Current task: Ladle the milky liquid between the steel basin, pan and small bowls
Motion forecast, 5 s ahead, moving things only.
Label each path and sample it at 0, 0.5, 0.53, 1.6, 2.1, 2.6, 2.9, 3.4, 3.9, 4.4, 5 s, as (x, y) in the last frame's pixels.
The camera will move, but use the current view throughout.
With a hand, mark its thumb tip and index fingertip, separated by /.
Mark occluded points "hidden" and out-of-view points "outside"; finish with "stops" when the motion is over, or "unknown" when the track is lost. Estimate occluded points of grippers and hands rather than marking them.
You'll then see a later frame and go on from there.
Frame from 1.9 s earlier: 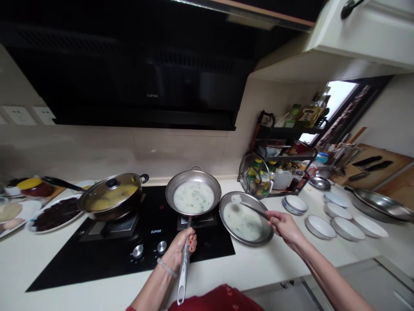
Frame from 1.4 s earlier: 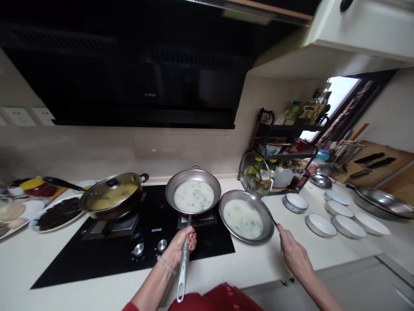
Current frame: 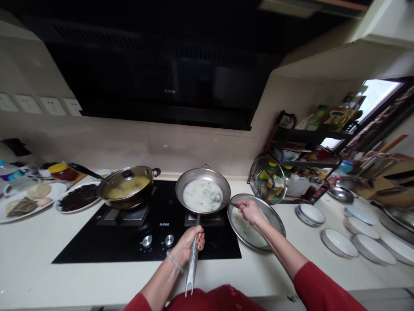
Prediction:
steel ladle: (227, 202) (244, 199) (247, 201) (244, 202) (223, 202) (226, 201) (231, 199) (263, 214) (275, 217) (252, 204) (224, 202)
right hand: (238, 206)/(235, 204) (262, 209)/(259, 205) (265, 210)/(262, 206) (262, 217)/(256, 211) (234, 207)/(227, 205) (238, 206)/(234, 205) (247, 207)/(244, 203) (281, 226)/(276, 221) (293, 253)/(284, 238) (268, 223)/(264, 216) (234, 209)/(229, 208)

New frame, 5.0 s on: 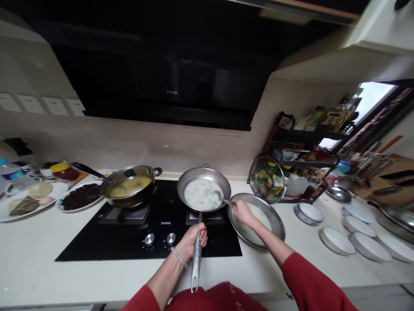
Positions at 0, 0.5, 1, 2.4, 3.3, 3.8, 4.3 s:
steel ladle: (225, 200) (229, 200) (258, 206) (233, 200) (225, 201) (236, 200) (268, 220)
right hand: (235, 208)/(230, 207) (243, 207)/(240, 204) (277, 221)/(272, 215) (247, 207)/(241, 205) (239, 206)/(236, 205) (255, 208)/(252, 205) (285, 233)/(278, 228)

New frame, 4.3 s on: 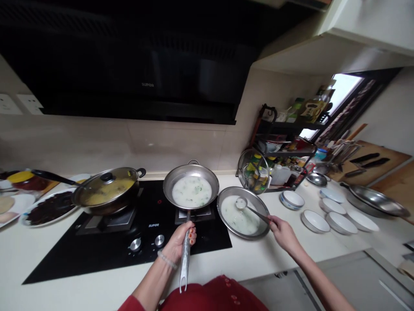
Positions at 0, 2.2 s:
steel ladle: (254, 211) (215, 193)
right hand: (269, 221)/(264, 217) (229, 198)/(227, 196)

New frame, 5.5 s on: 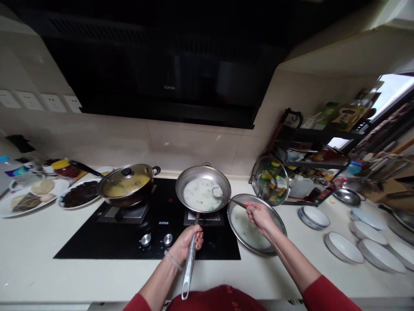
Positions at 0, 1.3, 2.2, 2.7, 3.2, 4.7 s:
steel ladle: (232, 200) (242, 200) (229, 196) (233, 198) (265, 218) (225, 196)
right hand: (246, 207)/(244, 204) (260, 213)/(255, 209) (239, 201)/(235, 200) (248, 205)/(245, 202) (284, 234)/(279, 230) (234, 206)/(229, 203)

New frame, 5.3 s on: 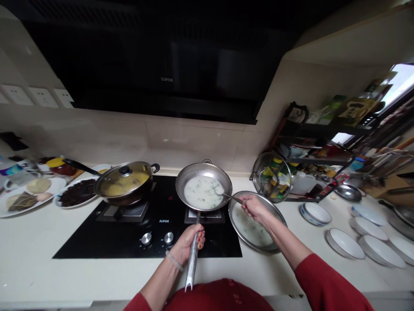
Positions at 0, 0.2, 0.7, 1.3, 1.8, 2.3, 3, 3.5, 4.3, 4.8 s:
steel ladle: (230, 196) (231, 197) (259, 208) (283, 217) (241, 196) (225, 195) (229, 197) (255, 208) (278, 232) (237, 198)
right hand: (242, 204)/(239, 200) (244, 206)/(241, 200) (279, 226)/(272, 217) (302, 257)/(291, 237) (256, 212)/(250, 204) (234, 202)/(229, 200) (243, 209)/(240, 202) (277, 227)/(271, 218) (297, 259)/(290, 246) (250, 212)/(244, 204)

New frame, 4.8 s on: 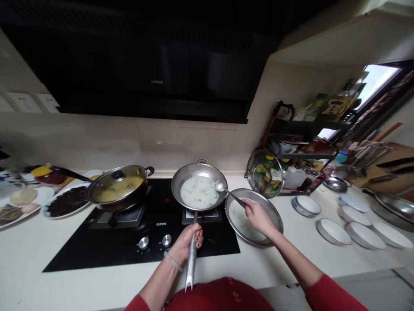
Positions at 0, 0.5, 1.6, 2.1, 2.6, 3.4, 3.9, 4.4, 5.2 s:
steel ladle: (232, 195) (221, 193) (256, 212) (271, 223) (269, 224) (226, 189) (223, 195) stops
right hand: (246, 208)/(239, 201) (230, 200)/(226, 198) (278, 225)/(271, 219) (309, 257)/(286, 237) (304, 255)/(282, 237) (239, 205)/(231, 197) (236, 202)/(231, 201) (240, 205)/(236, 201) (241, 204)/(238, 199)

